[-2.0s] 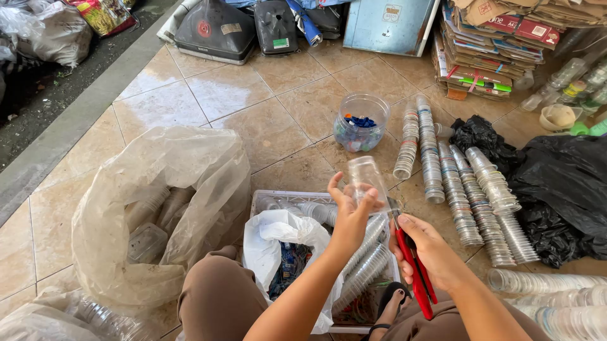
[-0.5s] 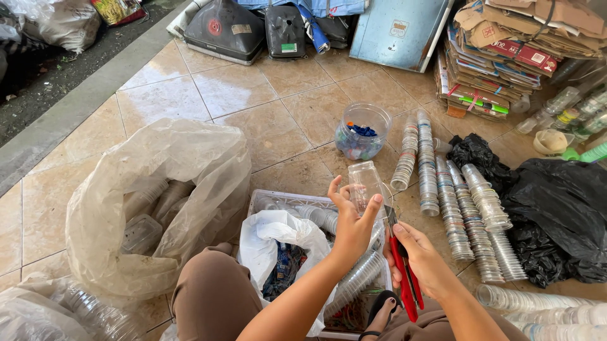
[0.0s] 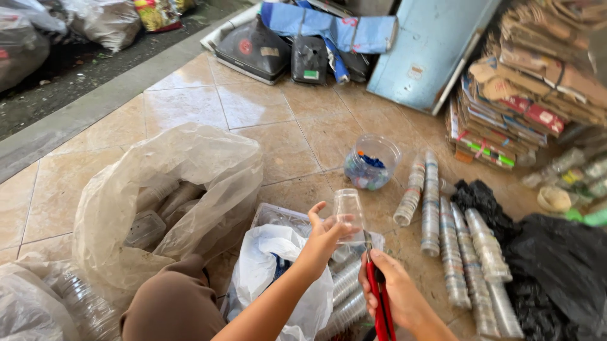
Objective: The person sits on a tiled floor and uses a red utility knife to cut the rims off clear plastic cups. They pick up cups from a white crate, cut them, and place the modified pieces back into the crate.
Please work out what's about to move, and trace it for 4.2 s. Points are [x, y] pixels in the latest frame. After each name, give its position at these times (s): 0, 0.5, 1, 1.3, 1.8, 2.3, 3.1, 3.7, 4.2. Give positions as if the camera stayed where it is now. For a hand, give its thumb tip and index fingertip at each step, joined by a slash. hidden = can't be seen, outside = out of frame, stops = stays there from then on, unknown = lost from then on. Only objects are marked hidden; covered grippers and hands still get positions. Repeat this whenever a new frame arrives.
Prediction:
red utility knife: [378, 294] [346, 262] [367, 270] [371, 275] [368, 281] [371, 282] [368, 284] stops
clear plastic cup: [349, 216] [319, 190] [325, 204] [329, 202] stops
left hand: [346, 228]/[321, 205] [327, 206]/[305, 183] [326, 215]/[312, 195] [329, 214]/[313, 192] [336, 218]/[316, 189] [339, 218]/[314, 191] [339, 217]/[311, 195] [338, 216]/[309, 194] [343, 218]/[312, 195]
right hand: [376, 252]/[364, 265] [346, 220]/[332, 236] [367, 229]/[355, 241] [368, 236]/[357, 251] [365, 242]/[354, 254] [367, 241]/[354, 255] [363, 241]/[352, 256] [361, 242]/[350, 257] [359, 244]/[348, 258]

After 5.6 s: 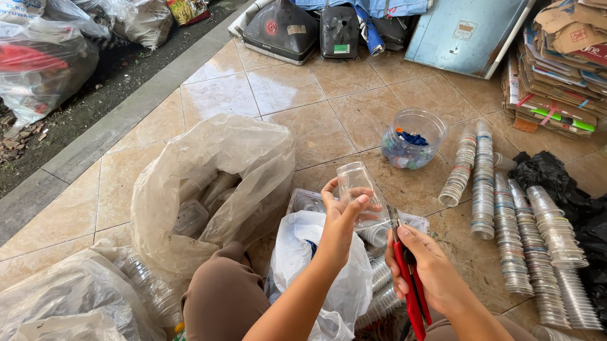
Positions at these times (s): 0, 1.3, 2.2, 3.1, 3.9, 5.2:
left hand: [362, 200]/[341, 179] [361, 196]/[336, 182] [360, 197]/[334, 179] [361, 197]/[335, 178] [360, 199]/[326, 174] [357, 198]/[327, 176]

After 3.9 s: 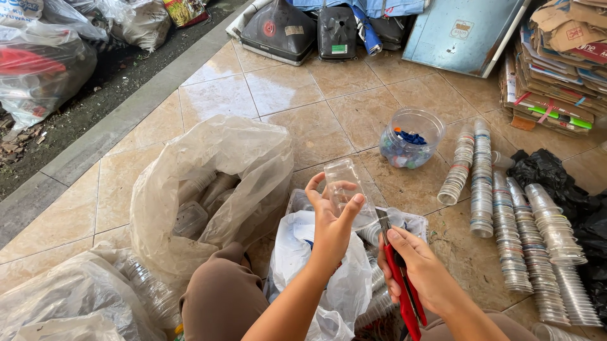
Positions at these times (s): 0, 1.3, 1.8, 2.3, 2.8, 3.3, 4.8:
clear plastic cup: [350, 192] [351, 193] [354, 196] [349, 193] [358, 193] [360, 194] [338, 187]
left hand: [358, 199]/[324, 174] [355, 198]/[325, 176] [360, 200]/[330, 180] [355, 196]/[324, 181] [356, 204]/[333, 182] [362, 205]/[331, 182] [359, 203]/[311, 180]

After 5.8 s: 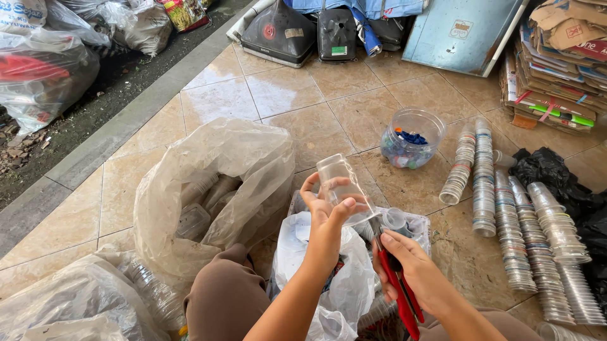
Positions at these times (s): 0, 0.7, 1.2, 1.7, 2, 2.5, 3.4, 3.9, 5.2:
red utility knife: [396, 278] [401, 271] [400, 272] [397, 275] [398, 275] [398, 271] [390, 273] [405, 270] [401, 272]
clear plastic cup: [345, 189] [348, 191] [354, 193] [347, 190] [350, 192] [354, 192] [346, 191] [359, 189] [354, 190]
left hand: [349, 203]/[318, 173] [354, 204]/[320, 174] [364, 207]/[333, 175] [351, 202]/[312, 173] [355, 205]/[317, 176] [363, 208]/[322, 179] [357, 203]/[318, 180] [355, 203]/[325, 178] [357, 202]/[326, 174]
right hand: [386, 234]/[375, 253] [397, 226]/[385, 244] [396, 227]/[383, 245] [389, 232]/[376, 249] [390, 232]/[378, 247] [392, 230]/[381, 244] [383, 231]/[372, 247] [400, 223]/[387, 240] [393, 225]/[383, 244]

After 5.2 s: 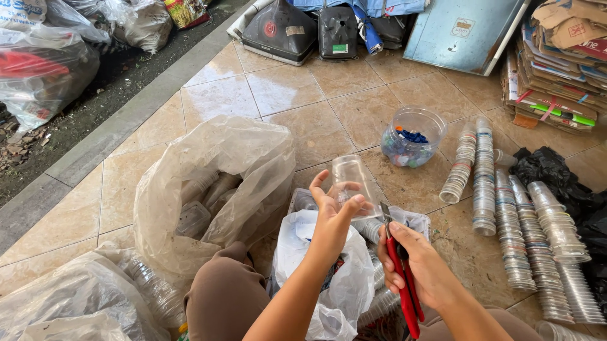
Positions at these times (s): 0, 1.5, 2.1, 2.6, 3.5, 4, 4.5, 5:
red utility knife: [402, 270] [399, 270] [396, 270] [393, 268] [383, 268] [360, 260] [391, 247] [401, 240]
clear plastic cup: [356, 188] [355, 189] [351, 189] [347, 187] [329, 187] [304, 186] [318, 192] [361, 203]
left hand: [358, 200]/[327, 172] [363, 202]/[327, 172] [362, 201]/[323, 170] [360, 199]/[316, 173] [334, 197]/[294, 178] [315, 196]/[268, 179] [297, 180]/[326, 179] [339, 196]/[365, 195]
right hand: [394, 222]/[384, 242] [392, 225]/[382, 245] [387, 227]/[377, 244] [383, 227]/[372, 242] [370, 221]/[363, 242] [346, 215]/[339, 237] [393, 201]/[367, 215] [381, 233]/[379, 209]

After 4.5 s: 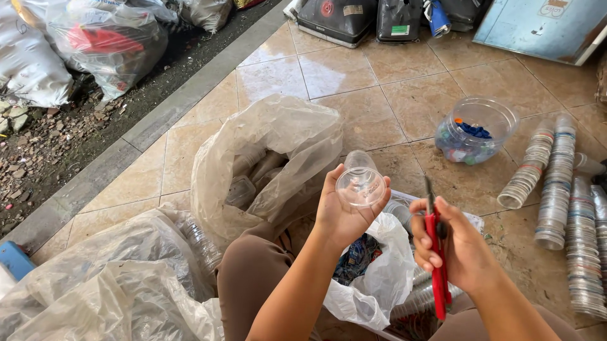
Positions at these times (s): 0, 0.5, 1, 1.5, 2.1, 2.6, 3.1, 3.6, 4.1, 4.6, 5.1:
red utility knife: [435, 246] [447, 240] [589, 294] outside outside outside [566, 260] [573, 270] [569, 264] [571, 270] [565, 269]
clear plastic cup: [360, 182] [406, 198] [514, 257] outside outside hidden hidden hidden hidden hidden hidden
clear plastic cup: hidden hidden hidden hidden hidden hidden hidden hidden hidden [409, 280] [485, 257]
left hand: [340, 167]/[370, 169] [382, 187]/[411, 189] [517, 294]/[499, 238] [446, 275]/[437, 192] [410, 252]/[396, 179] [465, 244]/[439, 252] [421, 296]/[400, 276] [391, 273]/[387, 273] [402, 280]/[395, 273] [400, 283]/[402, 274] [452, 253]/[465, 239]
right hand: [443, 198]/[412, 210] [426, 231]/[425, 205] [533, 280]/[580, 231] outside outside outside [535, 256]/[549, 246] [537, 259]/[540, 248] [543, 255]/[543, 250] [543, 260]/[542, 250] [533, 252]/[531, 246]

